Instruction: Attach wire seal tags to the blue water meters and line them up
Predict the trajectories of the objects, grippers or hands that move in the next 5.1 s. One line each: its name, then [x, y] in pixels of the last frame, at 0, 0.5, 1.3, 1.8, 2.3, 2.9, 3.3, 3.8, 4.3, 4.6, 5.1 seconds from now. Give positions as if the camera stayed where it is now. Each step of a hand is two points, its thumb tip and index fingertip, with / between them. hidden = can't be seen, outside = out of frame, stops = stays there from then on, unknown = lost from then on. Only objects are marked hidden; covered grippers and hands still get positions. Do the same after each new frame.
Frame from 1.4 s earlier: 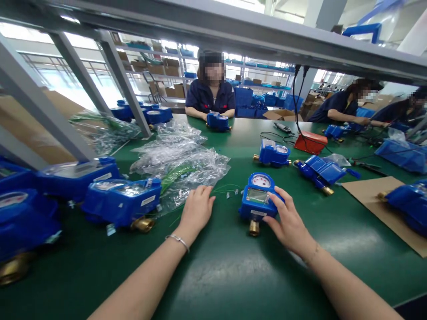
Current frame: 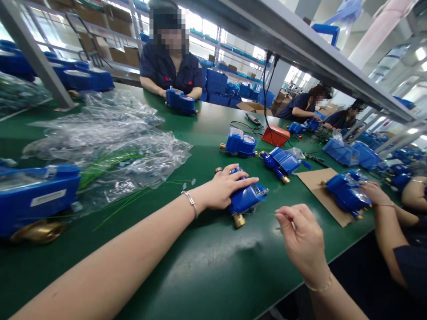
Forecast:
seal tag with green wire: [278, 216] [276, 206] [269, 206] [266, 215] [267, 247] [260, 236] [252, 237] [249, 239] [243, 240] [239, 239] [240, 237]
left hand: [229, 197]/[257, 181] [230, 218]/[231, 208] [233, 222]/[238, 217] [221, 224]/[231, 218] [232, 237]/[238, 245] [240, 239]/[241, 241] [240, 240]/[239, 248] [240, 241]/[240, 247] [239, 241]/[237, 247] [242, 241]/[242, 239] [241, 236]/[244, 237]
right hand: [280, 217]/[276, 215] [277, 205]/[274, 206] [268, 204]/[268, 207] [268, 223]/[260, 209] [276, 239]/[271, 234] [265, 245]/[266, 228] [259, 247]/[255, 231] [252, 252]/[250, 234] [248, 251]/[254, 227] [242, 252]/[250, 227] [243, 251]/[236, 241]

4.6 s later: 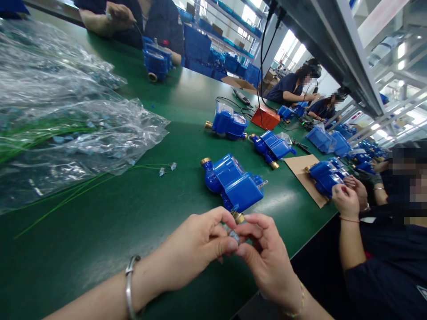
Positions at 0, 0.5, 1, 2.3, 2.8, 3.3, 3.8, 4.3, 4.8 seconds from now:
seal tag with green wire: [234, 236] [235, 233] [235, 235] [235, 230] [232, 230] [228, 232] [231, 225] [232, 219] [232, 219]
left hand: [238, 239]/[236, 235] [237, 232]/[239, 233] [236, 233]/[238, 255] [234, 227]/[238, 241] [231, 226]/[223, 250] [228, 221]/[223, 240] [233, 215]/[227, 235] [236, 209]/[230, 227] [238, 207]/[232, 226]
right hand: [238, 252]/[246, 221] [238, 248]/[231, 239] [239, 234]/[235, 255] [235, 233]/[232, 248] [234, 242]/[230, 252] [229, 239]/[224, 243] [233, 229]/[227, 244] [234, 223]/[227, 231] [234, 222]/[228, 227]

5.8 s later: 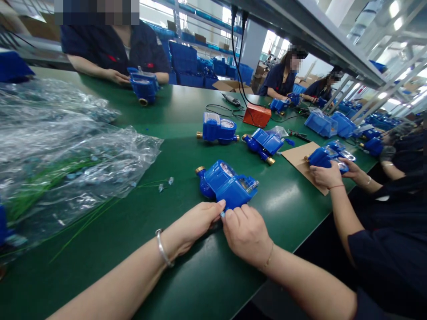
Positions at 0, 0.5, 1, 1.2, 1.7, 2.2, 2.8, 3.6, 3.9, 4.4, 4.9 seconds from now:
blue water meter: [225, 186] [225, 186] [225, 186] [231, 201] [220, 199] [190, 228] [111, 305] hidden hidden hidden hidden
seal tag with green wire: [223, 214] [225, 233] [226, 233] [226, 231] [226, 231] [226, 231] [226, 231] hidden hidden hidden hidden
left hand: [229, 200]/[218, 221] [231, 215]/[226, 231] [223, 211]/[223, 235] [220, 212]/[207, 191] unknown
right hand: [225, 221]/[227, 222] [229, 230]/[225, 240] [255, 223]/[254, 229] [261, 196]/[253, 194] [240, 194]/[238, 183] [231, 196]/[219, 206] [149, 263]/[150, 271] unknown

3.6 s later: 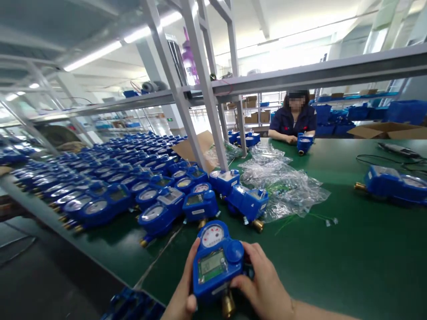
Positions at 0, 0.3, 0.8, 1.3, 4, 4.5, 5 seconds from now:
blue water meter: [216, 262] [213, 231] [217, 232] [214, 222] hidden hidden hidden
clear plastic bag of green wire seals: [288, 190] [288, 190] [288, 190] [288, 190] [331, 191] [329, 196] [329, 196]
left hand: [194, 290]/[198, 243] [221, 245]/[195, 224] [215, 256]/[201, 222] [213, 230]/[195, 219] unknown
right hand: [233, 281]/[237, 244] [230, 239]/[233, 214] [233, 245]/[234, 223] [252, 215]/[259, 191] [280, 179]/[281, 177] [238, 175]/[240, 169] [255, 189]/[255, 180]

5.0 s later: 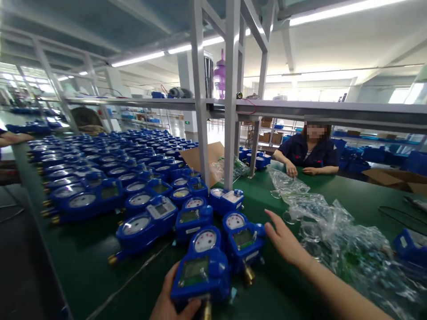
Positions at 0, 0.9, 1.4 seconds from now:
blue water meter: [242, 240] [254, 242] [274, 261]
blue water meter: [193, 219] [193, 219] [203, 223]
right hand: [264, 224]/[264, 211] [264, 266]/[263, 238] [293, 283]/[280, 256]

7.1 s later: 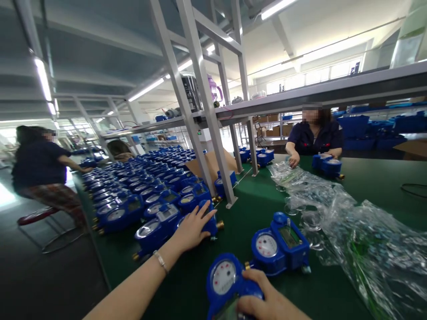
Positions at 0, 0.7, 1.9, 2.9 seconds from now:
blue water meter: [231, 290] [246, 298] [221, 254] [249, 180]
blue water meter: [280, 246] [280, 246] [284, 246] [281, 231]
blue water meter: [200, 224] [207, 215] stops
left hand: [207, 232]/[216, 209] [225, 234]/[224, 219] [219, 273]/[207, 242] [255, 185]/[248, 180]
right hand: outside/[236, 311] outside/[253, 284] [303, 269]/[304, 250] [287, 248]/[307, 227]

